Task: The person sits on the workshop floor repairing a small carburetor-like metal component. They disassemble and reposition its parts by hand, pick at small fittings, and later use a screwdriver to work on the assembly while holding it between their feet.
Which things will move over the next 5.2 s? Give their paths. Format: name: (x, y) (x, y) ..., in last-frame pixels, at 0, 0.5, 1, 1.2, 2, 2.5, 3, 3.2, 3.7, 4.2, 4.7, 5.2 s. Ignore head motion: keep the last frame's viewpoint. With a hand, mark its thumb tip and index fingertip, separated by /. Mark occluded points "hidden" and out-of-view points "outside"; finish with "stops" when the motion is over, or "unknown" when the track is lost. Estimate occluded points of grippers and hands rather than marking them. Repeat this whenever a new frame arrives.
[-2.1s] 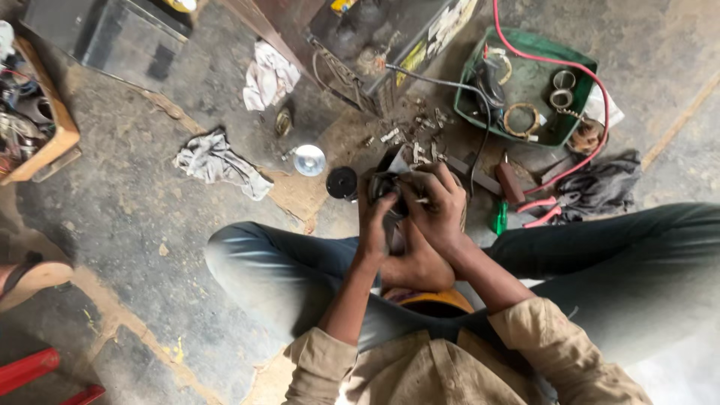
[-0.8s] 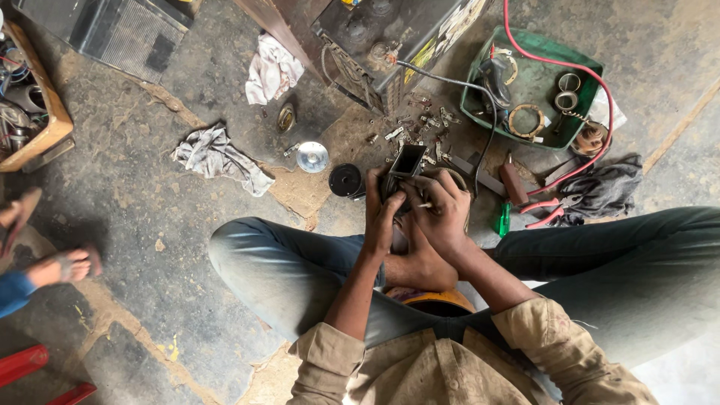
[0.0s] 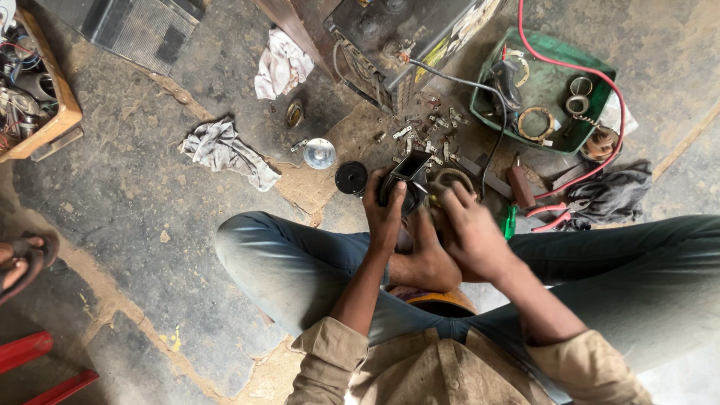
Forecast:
black and brass vehicle horn: (405, 183) (409, 174) (417, 167) (417, 163) (417, 155) (417, 148) (420, 141) (421, 138) (425, 136) (430, 134) stops
yellow-handled screwdriver: hidden (447, 184) (452, 172) (451, 167) (449, 161) (450, 150) (457, 144) (459, 138) (451, 145) (454, 146) (461, 146) (467, 138)
left hand: (402, 182)/(398, 171) (407, 174)/(401, 162) (416, 167)/(408, 156) (418, 164)/(410, 153) (420, 157)/(410, 145) (419, 148)/(409, 139) (425, 142)/(413, 130) (425, 143)/(413, 129) (427, 139)/(416, 123) (433, 139)/(426, 120) stops
right hand: (437, 216)/(431, 185) (443, 196)/(444, 178) (451, 186)/(465, 169) (454, 183)/(470, 170) (452, 177)/(462, 159) (452, 165)/(463, 148) (456, 158)/(467, 141) (460, 152)/(474, 141) (453, 150)/(461, 156) (457, 142)/(458, 158) (460, 145)/(461, 146) (463, 145)/(477, 132)

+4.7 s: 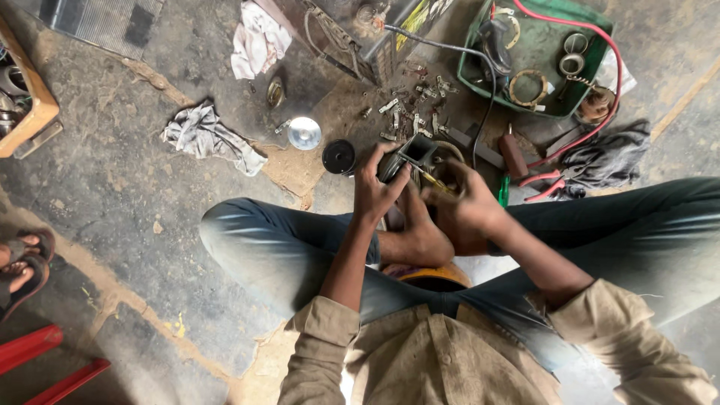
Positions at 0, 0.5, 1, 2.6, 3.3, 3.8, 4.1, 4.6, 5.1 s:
yellow-handled screwdriver: (433, 181) (438, 175) (423, 172) (427, 185) (424, 176) (418, 176) (428, 182) (427, 176) (418, 171)
right hand: (432, 181)/(433, 179) (434, 184)/(447, 169) (423, 188)/(429, 166) (422, 186)/(428, 187) (432, 183)/(447, 183) (425, 191)/(431, 183) (421, 200)/(439, 170) (430, 189)/(445, 179) (422, 182)/(433, 176)

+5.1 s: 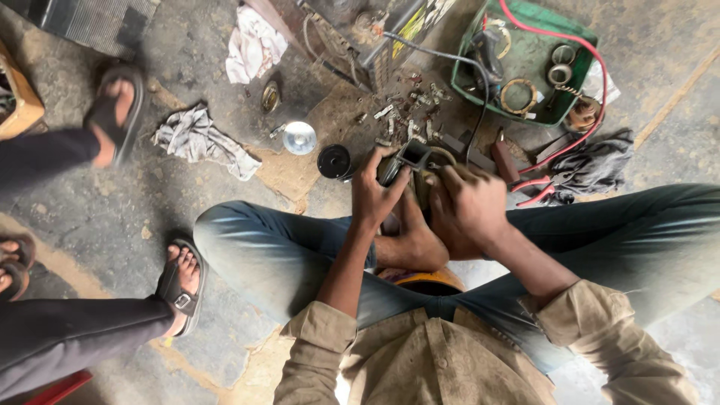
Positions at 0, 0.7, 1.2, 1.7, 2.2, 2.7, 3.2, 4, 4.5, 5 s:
yellow-handled screwdriver: (426, 174) (425, 172) (435, 176) (425, 173) (422, 170) (429, 174) (420, 162) (427, 170) (427, 165) (417, 162)
right hand: (431, 185)/(441, 179) (431, 181)/(445, 178) (432, 184)/(446, 172) (426, 180)/(442, 176) (428, 179)/(440, 164) (422, 181)/(434, 162) (425, 175)/(438, 169) (422, 175)/(434, 166) (426, 176)/(438, 163) (421, 171)/(438, 162)

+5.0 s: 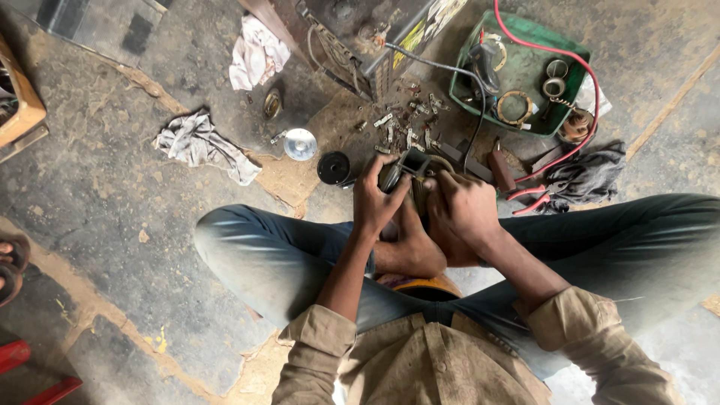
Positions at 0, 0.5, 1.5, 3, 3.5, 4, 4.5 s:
black and brass vehicle horn: (402, 171) (402, 173) (405, 177) (334, 160) (338, 160) (349, 160) (378, 169)
yellow-handled screwdriver: (424, 180) (431, 184) (424, 190) hidden (495, 178) stops
left hand: (407, 177)/(394, 159) (409, 177)/(395, 159) (408, 184)/(399, 164) (300, 163)/(333, 144) (312, 166)/(328, 150) (332, 162)/(350, 154) (349, 170)/(361, 164)
right hand: (427, 188)/(444, 180) (427, 192)/(440, 179) (420, 186)/(418, 197) (455, 139)/(463, 137) (425, 146)/(431, 142) (428, 123)/(433, 115) (419, 127)/(414, 120)

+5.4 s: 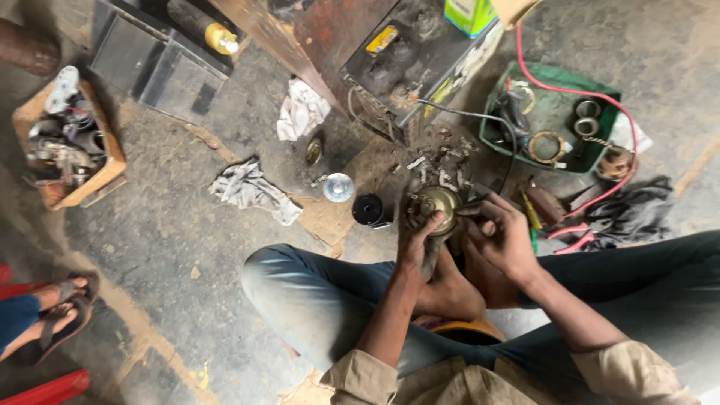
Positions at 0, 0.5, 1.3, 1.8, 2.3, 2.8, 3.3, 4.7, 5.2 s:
right hand: (469, 225)/(465, 214) (465, 228)/(459, 213) (465, 230)/(461, 215) stops

